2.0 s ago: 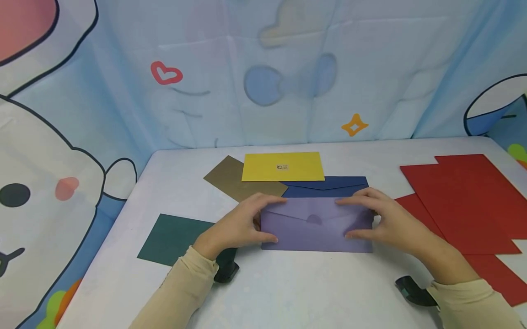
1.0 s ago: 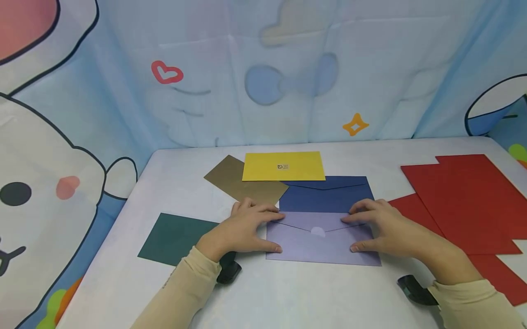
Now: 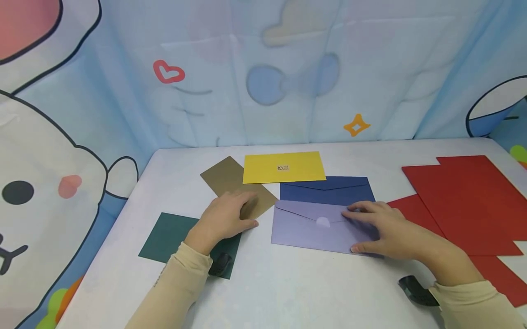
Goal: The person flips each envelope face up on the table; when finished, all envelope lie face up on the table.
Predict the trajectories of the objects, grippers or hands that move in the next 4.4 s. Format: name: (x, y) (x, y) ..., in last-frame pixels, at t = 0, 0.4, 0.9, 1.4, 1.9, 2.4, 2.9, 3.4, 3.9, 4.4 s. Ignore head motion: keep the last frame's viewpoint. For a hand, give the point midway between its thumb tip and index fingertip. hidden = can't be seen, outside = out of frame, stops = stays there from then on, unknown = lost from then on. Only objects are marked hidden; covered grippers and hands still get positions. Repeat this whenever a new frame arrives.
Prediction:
lavender envelope: (326, 228) (331, 213) (334, 206) stops
gold envelope: (238, 187) (240, 193) (243, 210) (248, 213) (257, 218) (262, 218) (258, 208) (254, 196) (268, 175) (241, 182)
left hand: (272, 208) (274, 216) (287, 229) (295, 230) (312, 238) (307, 248) (309, 231) (293, 210) (275, 191) (254, 181)
right hand: (357, 231) (363, 219) (365, 216) unknown

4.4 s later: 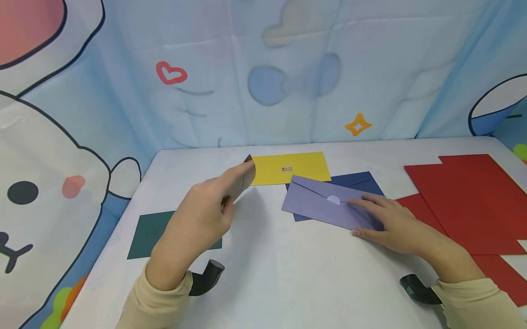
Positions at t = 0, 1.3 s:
gold envelope: (243, 181) (276, 198)

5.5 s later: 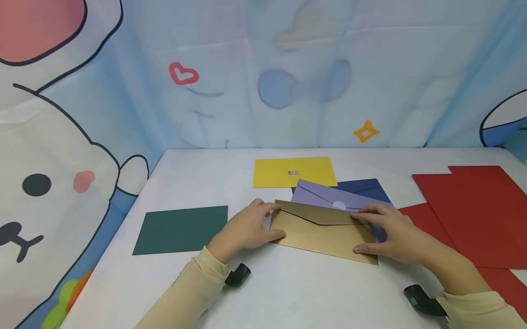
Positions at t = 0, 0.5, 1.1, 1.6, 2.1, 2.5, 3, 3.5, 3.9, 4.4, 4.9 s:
dark green envelope: (183, 230) (183, 230) (183, 230) (181, 230) (182, 230) (183, 230) (186, 231) (188, 231) (189, 231) (189, 232) (210, 230)
left hand: (296, 218) (296, 221) (281, 215) (249, 222) (241, 223) (244, 224) (246, 226) (243, 228) (229, 227) (229, 230) (248, 227)

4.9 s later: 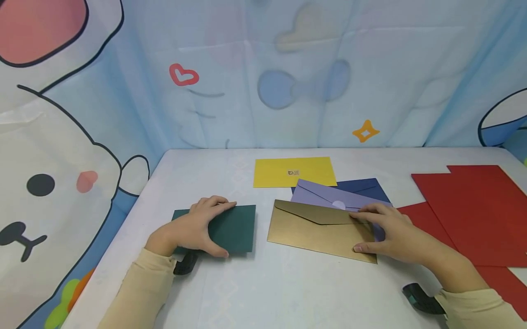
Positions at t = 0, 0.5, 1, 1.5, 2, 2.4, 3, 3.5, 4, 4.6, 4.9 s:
dark green envelope: (211, 229) (257, 254) (274, 262) (274, 261) (303, 260) (302, 261) (302, 260) (304, 261) (307, 259) (307, 256) (308, 251)
left hand: (249, 226) (296, 248) (286, 256) (269, 251) (293, 249) (278, 255) (277, 252) (279, 251) (282, 251) (280, 244) (281, 235)
right hand: (362, 230) (361, 229) (361, 229) (361, 229) (362, 229) (362, 230) (351, 252) (349, 258) (349, 257) (350, 255) (349, 249)

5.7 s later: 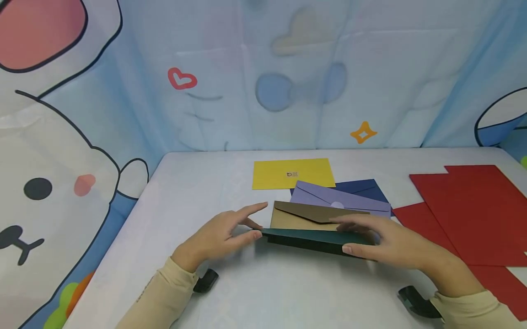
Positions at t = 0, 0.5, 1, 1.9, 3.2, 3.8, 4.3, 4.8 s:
dark green envelope: (315, 239) (312, 232) (308, 226) (303, 235) (296, 240) stops
left hand: (279, 218) (277, 213) (276, 216) (282, 226) (272, 233) stops
right hand: (349, 233) (348, 224) (353, 207) (346, 226) (437, 197) (469, 212) (475, 209) (480, 210)

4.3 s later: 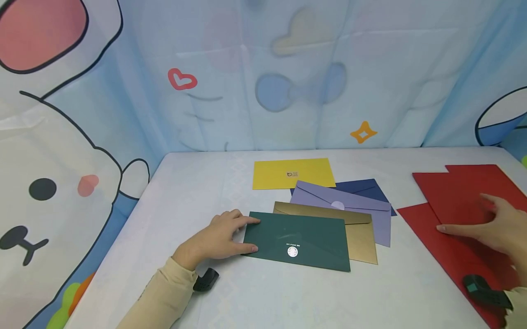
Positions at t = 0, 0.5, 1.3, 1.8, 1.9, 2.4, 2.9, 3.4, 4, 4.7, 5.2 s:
red envelope: (470, 218) (471, 220) (447, 213) (389, 220) (375, 224) (333, 249) (323, 255) (321, 251) (323, 245) (322, 239) (319, 231)
left hand: (273, 233) (273, 233) (273, 233) (273, 233) (273, 233) (288, 248) (293, 258) (294, 250) (294, 242) (291, 231) (284, 213)
right hand: (476, 209) (481, 210) (459, 206) (401, 218) (388, 223) (345, 249) (338, 256) (343, 254) (351, 246) (354, 240) (354, 214)

